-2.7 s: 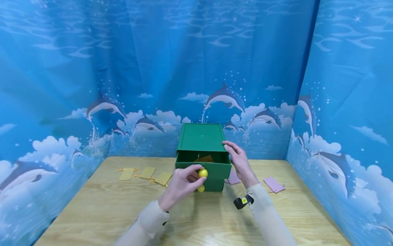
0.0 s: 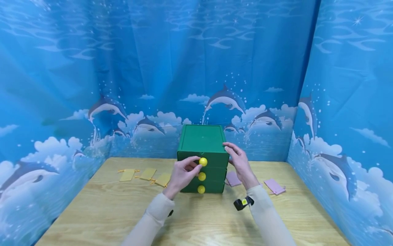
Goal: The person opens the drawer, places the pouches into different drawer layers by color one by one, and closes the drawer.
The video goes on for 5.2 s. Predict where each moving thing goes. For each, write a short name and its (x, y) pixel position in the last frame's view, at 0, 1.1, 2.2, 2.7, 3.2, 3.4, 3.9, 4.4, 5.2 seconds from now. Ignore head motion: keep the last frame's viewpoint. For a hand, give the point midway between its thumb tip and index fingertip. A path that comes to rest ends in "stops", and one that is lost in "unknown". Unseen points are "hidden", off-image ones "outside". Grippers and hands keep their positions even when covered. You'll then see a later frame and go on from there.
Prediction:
left hand: (202, 164) (176, 170) (164, 179) (165, 179) (176, 183) (185, 181) (202, 177) (205, 179) (205, 190)

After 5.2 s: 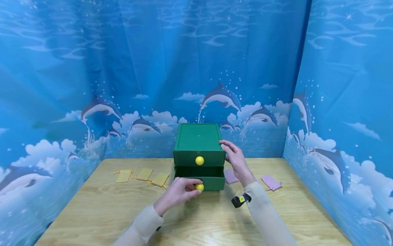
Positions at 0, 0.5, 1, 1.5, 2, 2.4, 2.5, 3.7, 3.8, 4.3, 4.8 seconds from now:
left hand: (202, 189) (202, 194) (202, 194) (202, 194) (197, 191) (180, 172) (178, 170) (160, 169) (159, 171) (157, 178) (159, 182)

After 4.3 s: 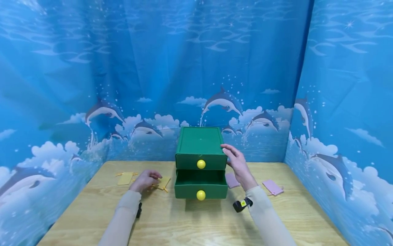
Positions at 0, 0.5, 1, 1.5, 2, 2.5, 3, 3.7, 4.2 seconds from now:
yellow drawstring pouch: (163, 182) (164, 182) (164, 183) (165, 181) (166, 175) (168, 169) (168, 162) (164, 153) (164, 150)
left hand: (159, 181) (161, 185) (160, 186) (161, 182) (160, 173) (162, 167) (161, 161) (156, 150) (155, 148)

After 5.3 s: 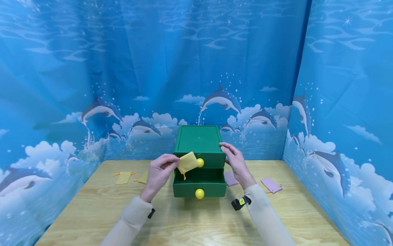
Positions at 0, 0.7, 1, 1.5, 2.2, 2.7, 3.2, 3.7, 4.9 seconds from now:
yellow drawstring pouch: (187, 163) (203, 174) (205, 177) (207, 178) (208, 178) (209, 181) stops
left hand: (178, 161) (194, 174) (196, 176) (201, 177) (202, 177) (201, 176) (200, 174) (193, 168) (166, 164)

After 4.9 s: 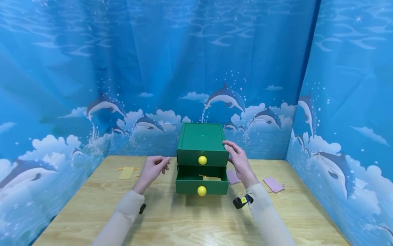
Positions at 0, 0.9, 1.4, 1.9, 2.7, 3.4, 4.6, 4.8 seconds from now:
left hand: (169, 161) (153, 164) (150, 166) (146, 168) (145, 174) (146, 178) (149, 176) (151, 171)

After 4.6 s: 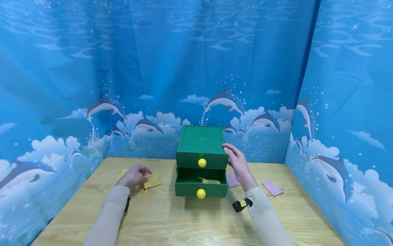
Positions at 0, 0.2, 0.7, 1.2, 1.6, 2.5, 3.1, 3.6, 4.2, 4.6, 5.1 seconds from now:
yellow drawstring pouch: (152, 180) (154, 177) (156, 170) (159, 163) (160, 158) (167, 152) (174, 155) (180, 157) (188, 163) (191, 167) (195, 172)
left hand: (148, 178) (150, 173) (151, 166) (154, 160) (154, 154) (159, 149) (165, 151) (172, 154) (179, 160) (183, 164) (188, 168)

